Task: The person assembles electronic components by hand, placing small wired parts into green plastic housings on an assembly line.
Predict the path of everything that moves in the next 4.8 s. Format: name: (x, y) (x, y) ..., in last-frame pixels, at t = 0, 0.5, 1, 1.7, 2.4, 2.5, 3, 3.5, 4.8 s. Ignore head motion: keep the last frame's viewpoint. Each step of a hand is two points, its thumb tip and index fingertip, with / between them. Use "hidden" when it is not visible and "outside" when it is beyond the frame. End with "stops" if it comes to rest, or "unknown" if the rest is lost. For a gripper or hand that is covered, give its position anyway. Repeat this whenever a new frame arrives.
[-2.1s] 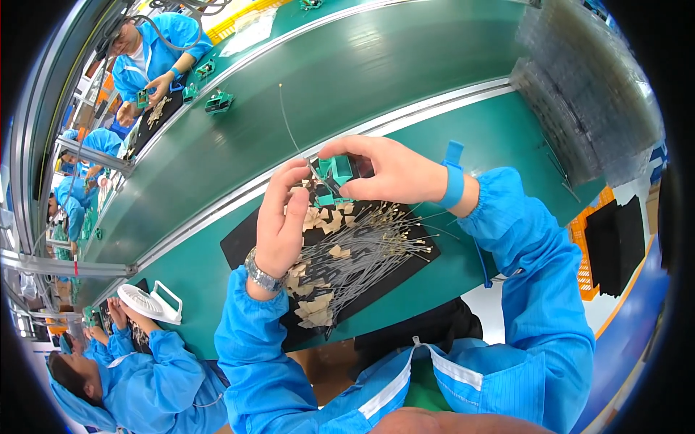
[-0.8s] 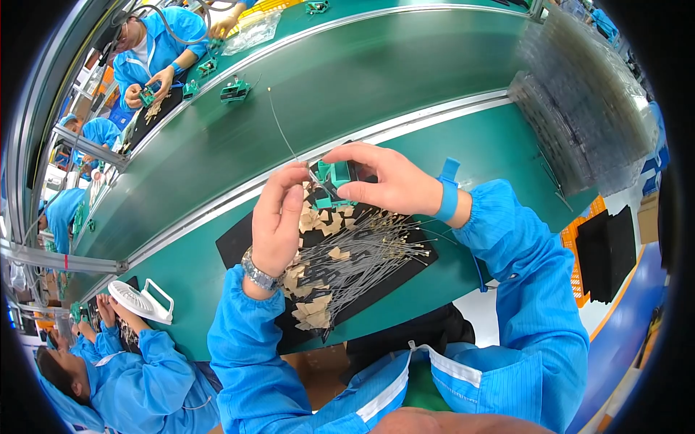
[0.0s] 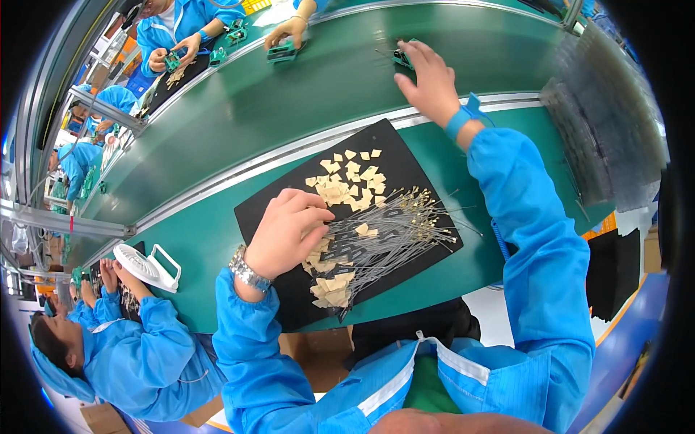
green plastic housing with wire: (404, 58) (429, 51) (429, 51) hidden hidden hidden hidden hidden hidden
thin grey antenna wire with black tab: hidden (363, 213) (349, 202) (386, 112) (365, 143) (352, 148) (319, 139) (322, 141) (332, 165)
left hand: (323, 230)/(328, 217) (320, 222)/(321, 217) (303, 198)/(301, 192) (353, 177)/(356, 170) (356, 186)/(355, 173) (360, 190)/(359, 176) (358, 194)/(354, 183) (355, 192)/(355, 187) (355, 199)/(356, 192)
right hand: (399, 76)/(403, 45) (408, 113)/(405, 84) (402, 113)/(395, 92) (375, 163)/(362, 164) (367, 169)/(361, 173) (367, 170)/(361, 176) (365, 178)/(359, 180) (364, 181)/(359, 183) (370, 189)/(365, 182)

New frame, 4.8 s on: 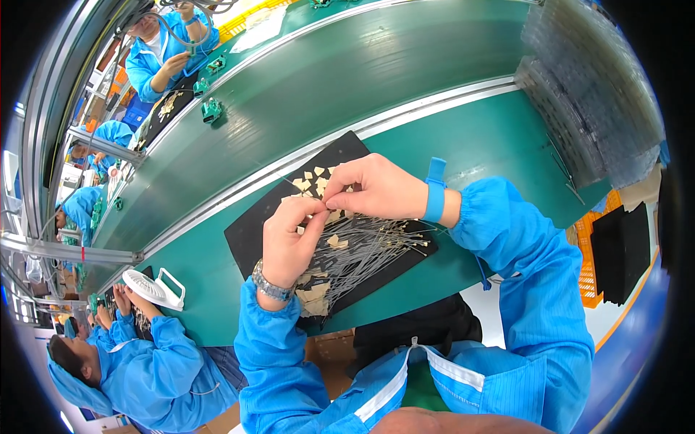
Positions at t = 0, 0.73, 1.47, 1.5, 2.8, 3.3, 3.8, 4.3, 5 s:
thin grey antenna wire with black tab: (295, 186) (314, 141) (363, 111) (365, 109) (358, 106) (345, 113) (353, 114) (359, 117) (371, 107)
green plastic housing with circuit board: (212, 110) (212, 110) (216, 99) (219, 97) (297, 45) (289, 50) stops
left hand: (323, 214)/(322, 208) (325, 217)/(318, 206) (229, 98)/(210, 121) (232, 99)/(213, 119) (296, 82)/(276, 67) (287, 88)/(265, 85) outside (314, 402)/(300, 420) (232, 213)/(229, 215)
right hand: (332, 203)/(327, 197) (331, 184)/(325, 187) (361, 134)/(359, 137) (362, 135)/(360, 137) (355, 144)/(353, 147) (348, 149)/(346, 151) (356, 134)/(353, 136) (361, 136)/(360, 138) (373, 137)/(371, 139)

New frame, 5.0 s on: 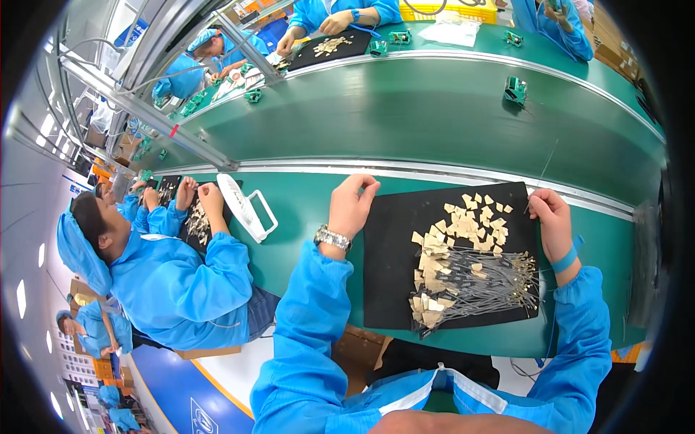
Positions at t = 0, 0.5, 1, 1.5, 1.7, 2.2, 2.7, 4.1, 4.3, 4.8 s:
left hand: (377, 186)/(372, 185) (380, 190)/(381, 190) (384, 191)/(383, 189) (382, 191)/(381, 188) (381, 193)/(380, 188) (385, 199)/(382, 193) stops

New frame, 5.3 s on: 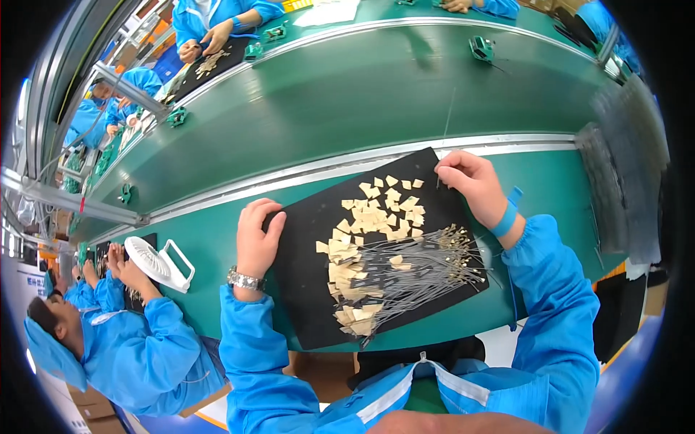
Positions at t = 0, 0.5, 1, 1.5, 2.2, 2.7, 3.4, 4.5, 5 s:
thin grey antenna wire with black tab: (446, 130) (441, 135) (440, 133) (439, 136) (437, 141) (437, 133) (431, 132) stops
left hand: (283, 216)/(279, 209) (352, 251)/(355, 242) (338, 245)/(339, 234) (330, 225)/(328, 218) (351, 267)/(353, 257) (388, 249)/(394, 236) (396, 254)/(401, 244) (376, 228)/(384, 216) (392, 276)/(399, 267)

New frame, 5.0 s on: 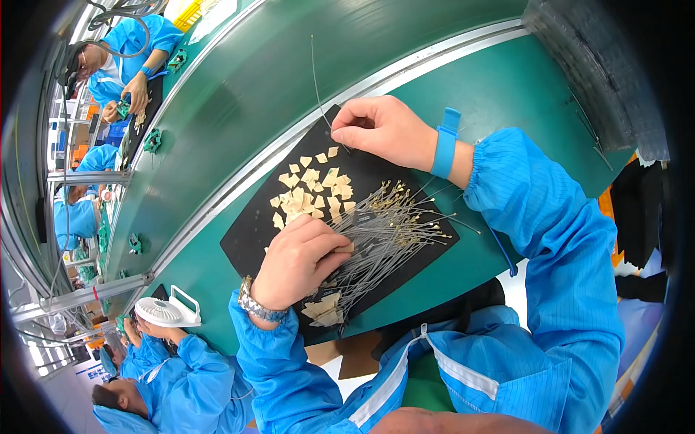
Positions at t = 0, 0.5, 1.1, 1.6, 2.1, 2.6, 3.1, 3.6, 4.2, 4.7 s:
thin grey antenna wire with black tab: (318, 95) (318, 95) (319, 94) (311, 95) (327, 93) (342, 93) (364, 70) (353, 73) (343, 85) (293, 102)
green plastic housing with circuit board: (135, 243) (135, 243) (135, 243) (135, 243) (135, 243) (135, 243) (144, 233) (148, 216) (184, 190) (218, 207)
left hand: (344, 257)/(345, 247) (327, 252)/(328, 243) (355, 231)/(359, 209) (351, 224)/(350, 215) (297, 274)/(291, 266) (232, 209)/(224, 207) (157, 232)/(140, 246) (156, 219)/(150, 214) (219, 197)/(180, 181) (270, 203)/(232, 156)

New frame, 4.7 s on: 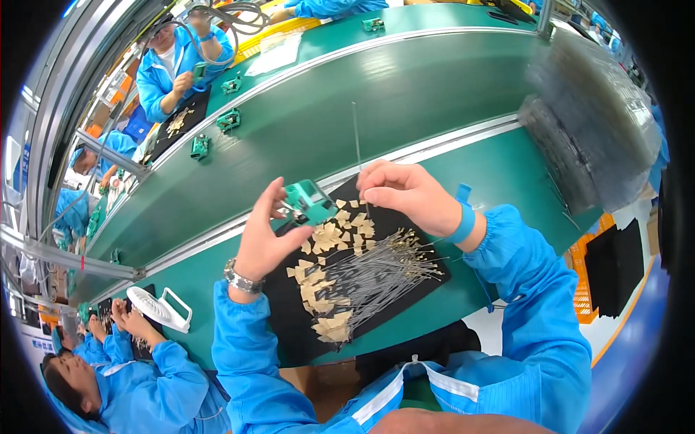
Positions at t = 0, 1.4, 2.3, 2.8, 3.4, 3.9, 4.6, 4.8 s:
thin grey antenna wire with black tab: (358, 154) (328, 161) (328, 163) (325, 160) stops
green plastic housing with circuit board: (306, 204) (359, 213) (359, 213) (362, 210) (375, 206) (377, 208) (376, 208) (367, 211)
left hand: (307, 229)/(282, 183) (345, 235)/(328, 193) stops
right hand: (368, 198)/(363, 197) (346, 209)/(344, 206) stops

